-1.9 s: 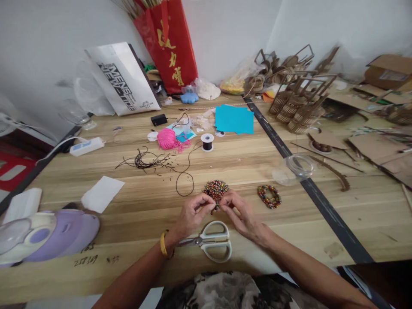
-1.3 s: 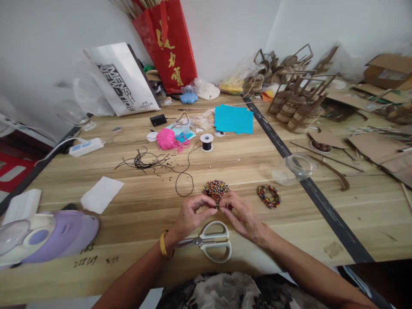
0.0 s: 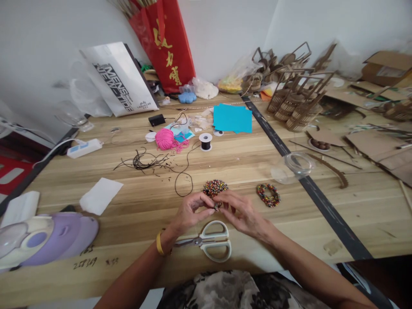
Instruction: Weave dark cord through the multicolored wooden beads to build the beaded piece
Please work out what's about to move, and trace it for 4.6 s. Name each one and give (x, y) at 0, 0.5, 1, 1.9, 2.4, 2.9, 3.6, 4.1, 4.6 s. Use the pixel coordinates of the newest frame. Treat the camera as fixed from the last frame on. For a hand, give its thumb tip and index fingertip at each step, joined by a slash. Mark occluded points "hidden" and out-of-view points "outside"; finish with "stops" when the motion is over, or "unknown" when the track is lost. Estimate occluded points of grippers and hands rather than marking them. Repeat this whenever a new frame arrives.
multicolored beaded bracelet: (216, 207) (217, 210) (215, 205) (179, 185) (173, 184) (177, 187) (175, 185) (171, 181) (172, 186)
white-handled scissors: (207, 242) (207, 242) (207, 242) (207, 243) (200, 194) (190, 181) (186, 179) (187, 176) (193, 189)
left hand: (215, 212)/(211, 209) (217, 213)/(215, 211) (216, 209)/(215, 204) (179, 178)/(179, 178) (174, 176)/(172, 176) (178, 178)/(176, 177) (175, 177)/(173, 176) (167, 172)/(168, 174) (171, 182)/(172, 179)
right hand: (222, 211)/(214, 201) (222, 211)/(220, 211) (219, 208)/(221, 205) (218, 248)/(205, 241) (207, 205)/(195, 182) (196, 192)/(188, 174) (191, 187)/(183, 175) (185, 184)/(181, 173) (192, 199)/(186, 189)

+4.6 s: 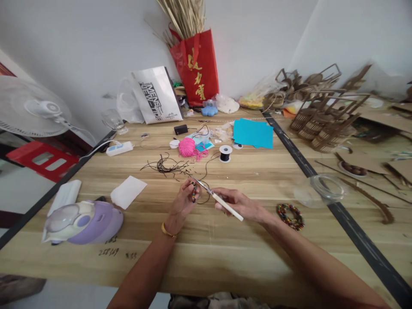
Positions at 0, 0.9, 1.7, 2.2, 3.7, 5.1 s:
multicolored beaded bracelet: (194, 191) (197, 196) (185, 187) (167, 176) (299, 214) hidden
white-handled scissors: (216, 197) (211, 200) (198, 191) (201, 214) (207, 228) (207, 228)
left hand: (195, 187)/(195, 185) (196, 180)/(194, 190) (182, 177)/(183, 181) (161, 169)/(165, 170) (241, 230)/(241, 223) (221, 200)/(219, 203)
right hand: (214, 207)/(206, 196) (211, 212)/(203, 192) (198, 197)/(188, 185) (207, 215)/(202, 212) (310, 215)/(308, 219) (284, 217)/(277, 202)

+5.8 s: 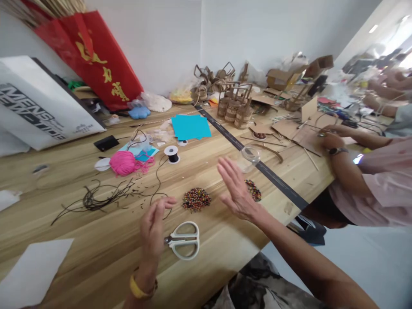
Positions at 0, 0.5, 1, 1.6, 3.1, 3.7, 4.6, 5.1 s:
white-handled scissors: (180, 240) (169, 238) (160, 253) (166, 258) stops
left hand: (163, 203)/(172, 209) (203, 236)/(206, 231) (187, 237)/(191, 240) (192, 214)/(192, 216) (196, 200)/(190, 188) (202, 209)/(192, 190) (198, 203)/(191, 192) (192, 201)/(192, 192)
right hand: (221, 200)/(219, 168) (194, 203)/(189, 184) (197, 200)/(190, 186) (204, 190)/(198, 185) (194, 212)/(187, 190) (197, 213)/(188, 194) (198, 210)/(188, 196) (206, 211)/(197, 187)

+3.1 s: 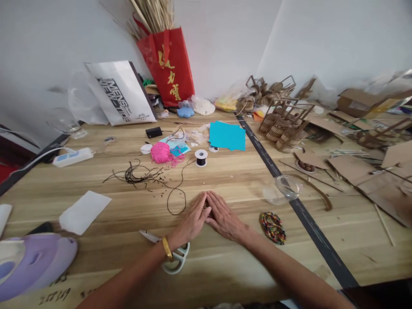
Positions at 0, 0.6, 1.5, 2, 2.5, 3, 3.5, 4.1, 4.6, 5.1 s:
pile of loose multicolored beads: (207, 207) (209, 215) (207, 213) (210, 216) (217, 217) (220, 219) (222, 221) (222, 223) (216, 223) (213, 216)
left hand: (210, 209)/(208, 194) (214, 221)/(210, 198) (211, 213)/(208, 199) (207, 209)/(209, 199) (218, 217)/(218, 201) (222, 219)/(221, 202) (225, 218)/(222, 201) (224, 213)/(223, 200) (221, 248)/(216, 203) (214, 235)/(216, 198)
right hand: (205, 220)/(205, 196) (207, 223)/(205, 200) (209, 220)/(204, 203) (217, 225)/(215, 197) (217, 236)/(217, 201) (216, 237)/(216, 202) (217, 236)/(218, 202) (218, 236)/(219, 202) (215, 247)/(218, 202) (212, 230)/(212, 198)

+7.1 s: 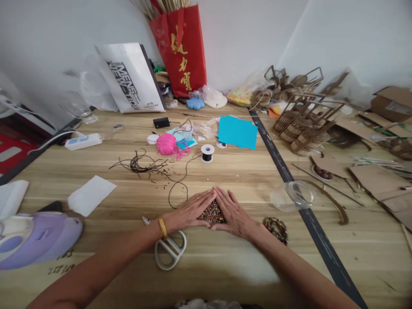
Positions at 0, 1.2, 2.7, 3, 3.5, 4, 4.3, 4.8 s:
length of dark cord: (178, 183) (178, 183) (178, 183) (178, 183) (178, 183) (181, 184) (181, 181) (186, 181)
left hand: (211, 230)/(218, 194) (201, 225)/(204, 192) (201, 221)/(206, 192) (184, 212)/(186, 186) (164, 192)/(166, 193) (179, 182)/(180, 185) (178, 181)/(178, 184) (187, 177)/(185, 173)
right hand: (211, 230)/(213, 193) (223, 236)/(228, 201) (214, 230)/(217, 192) (211, 230)/(211, 196) (167, 253)/(165, 242) (169, 257)/(167, 249) (173, 255)/(174, 245) (179, 202)/(179, 197)

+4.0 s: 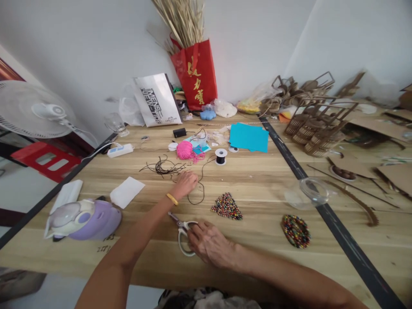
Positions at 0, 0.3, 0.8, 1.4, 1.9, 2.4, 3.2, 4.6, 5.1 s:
white spool of dark cord: (221, 156) (221, 156) (221, 156) (221, 156) (221, 156) (221, 156) (221, 154) (229, 157) (218, 155)
length of dark cord: (198, 183) (200, 180) (206, 177) (208, 180) (223, 175) (234, 168) (241, 187) (249, 185) (250, 185)
left hand: (197, 182)/(197, 185) (196, 181)/(196, 183) (204, 175)/(203, 173) (202, 181)/(201, 179) (186, 189)/(187, 190) (210, 171)/(211, 171) (224, 159)/(222, 152) (231, 165)/(226, 151) (224, 160)/(218, 150)
right hand: (191, 244)/(189, 237) (195, 240)/(196, 232) (198, 196)/(198, 192) (199, 195)/(198, 197) (220, 181)/(218, 183) (244, 156)/(239, 157) (262, 195)/(262, 195) (253, 183)/(253, 186) (254, 180)/(251, 182)

